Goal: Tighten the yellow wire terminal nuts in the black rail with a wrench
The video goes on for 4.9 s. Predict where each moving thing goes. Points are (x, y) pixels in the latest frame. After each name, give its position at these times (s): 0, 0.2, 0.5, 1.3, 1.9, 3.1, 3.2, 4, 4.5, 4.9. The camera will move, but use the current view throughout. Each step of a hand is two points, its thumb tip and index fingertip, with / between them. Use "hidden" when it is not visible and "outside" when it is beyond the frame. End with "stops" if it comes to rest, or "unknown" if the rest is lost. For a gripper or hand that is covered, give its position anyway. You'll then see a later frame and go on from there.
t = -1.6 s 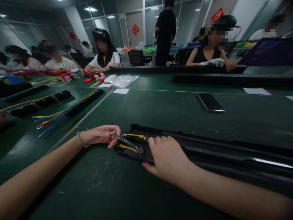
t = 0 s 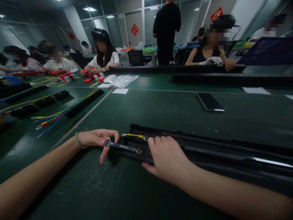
left hand: (109, 141)/(116, 142) (106, 145)/(114, 144) (113, 134)/(116, 135) (106, 143)/(110, 143) (112, 133)/(112, 133) (106, 141)/(110, 138) (104, 142)/(110, 139) (108, 138)/(112, 136) stops

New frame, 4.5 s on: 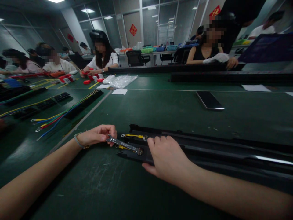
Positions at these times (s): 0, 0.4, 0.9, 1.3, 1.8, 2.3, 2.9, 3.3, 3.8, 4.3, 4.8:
left hand: (107, 139)/(112, 138) (107, 140)/(112, 139) (109, 141)/(113, 140) (109, 138)/(114, 140) (109, 140)/(114, 141) (110, 140)/(114, 141) (111, 140)/(115, 141) (111, 141)/(114, 142) stops

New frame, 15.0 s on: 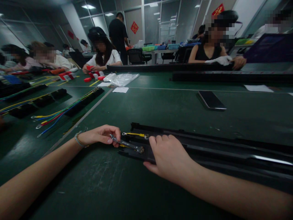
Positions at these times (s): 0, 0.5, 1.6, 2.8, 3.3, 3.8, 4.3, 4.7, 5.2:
left hand: (114, 142)/(119, 141) (113, 143)/(118, 142) (110, 139)/(114, 137) (112, 133)/(117, 132) (104, 146)/(110, 140) (109, 138)/(113, 136) (109, 139)/(113, 135) (103, 149)/(109, 144) (114, 132)/(118, 131)

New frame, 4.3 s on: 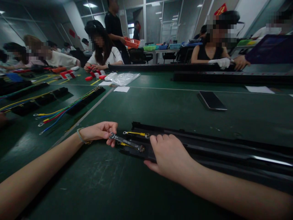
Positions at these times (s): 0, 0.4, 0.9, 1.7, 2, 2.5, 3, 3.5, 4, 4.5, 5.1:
silver ratchet wrench: (127, 142) (125, 146) (129, 140) (125, 146) (129, 140) (125, 144) (125, 144) (128, 140) (124, 147) (129, 139) (124, 146)
left hand: (110, 137)/(114, 134) (104, 147)/(110, 142) (115, 130)/(119, 130) (106, 144)/(112, 141) (114, 132)/(120, 130) (107, 142)/(113, 138) (107, 141)/(113, 138) (112, 134)/(117, 132) (102, 149)/(110, 142) (114, 130)/(119, 128) (102, 149)/(110, 140)

